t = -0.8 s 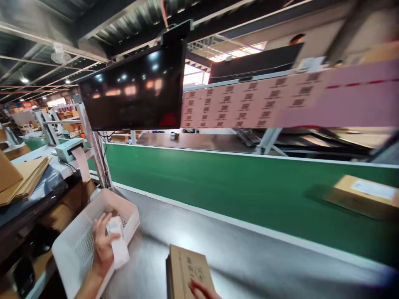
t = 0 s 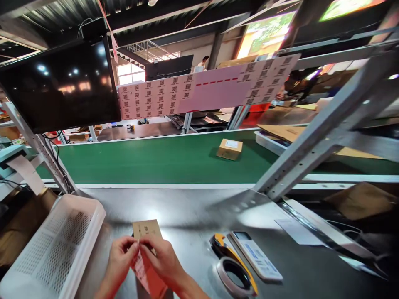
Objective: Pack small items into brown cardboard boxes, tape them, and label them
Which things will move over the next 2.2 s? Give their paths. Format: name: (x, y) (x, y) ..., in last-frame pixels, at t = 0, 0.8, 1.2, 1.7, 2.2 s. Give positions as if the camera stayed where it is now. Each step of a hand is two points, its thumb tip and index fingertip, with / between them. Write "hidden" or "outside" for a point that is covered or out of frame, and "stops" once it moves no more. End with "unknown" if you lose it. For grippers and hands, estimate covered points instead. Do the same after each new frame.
white shipping label: (145, 267) (142, 278) (149, 297) outside (151, 256)
left hand: (140, 242)/(141, 247) (140, 252)/(140, 259) (151, 275)/(146, 277) (146, 280)/(141, 285) (105, 293)/outside
right hand: (141, 244)/(137, 247) (144, 253)/(141, 259) (152, 275)/(150, 280) (157, 290)/outside (154, 236)/(155, 236)

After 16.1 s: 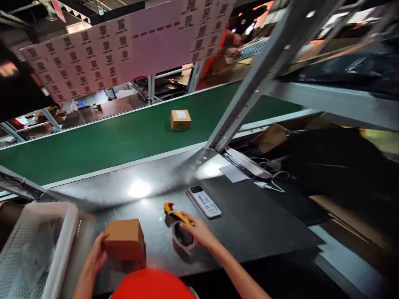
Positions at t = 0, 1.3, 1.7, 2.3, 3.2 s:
yellow tape dispenser: (181, 228) hidden hidden (186, 212) (186, 212)
small pink item: hidden (55, 258) (44, 235) (66, 239) (109, 248)
clear bubble wrap bag: hidden (48, 246) (14, 267) (101, 247) (85, 253)
right hand: (180, 229)/(173, 215) (61, 244)/(57, 249) (52, 243)/(49, 240) unknown

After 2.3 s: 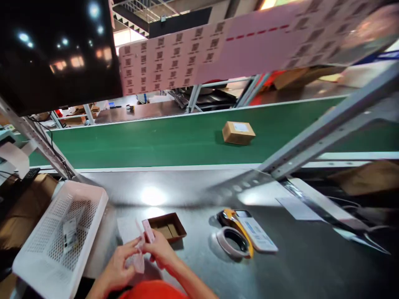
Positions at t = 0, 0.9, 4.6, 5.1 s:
small pink item: (98, 222) (143, 244) (126, 255) (125, 252)
clear bubble wrap bag: (132, 241) (119, 241) (133, 256) (139, 265)
left hand: (132, 264)/(142, 252) (122, 247)/(124, 249) unknown

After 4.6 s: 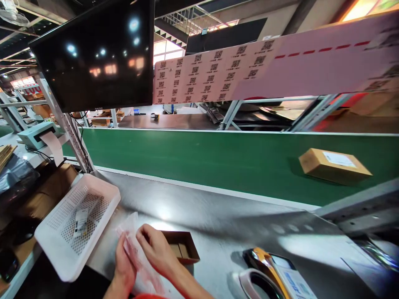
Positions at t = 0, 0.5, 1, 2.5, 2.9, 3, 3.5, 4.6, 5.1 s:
small pink item: (132, 252) (132, 248) (129, 249) (129, 247) (130, 241) (131, 241) (139, 242) (174, 256) (168, 257)
clear bubble wrap bag: (138, 256) (144, 265) (136, 261) (129, 245) (130, 241) (131, 241) (137, 241) (174, 256) (168, 257)
right hand: (137, 232)/(141, 240) (137, 237)/(135, 241) (128, 248)/(122, 250) (131, 260)/(123, 260) (132, 259)/(126, 251) (133, 261)/(126, 250) (149, 250)/(159, 259) unknown

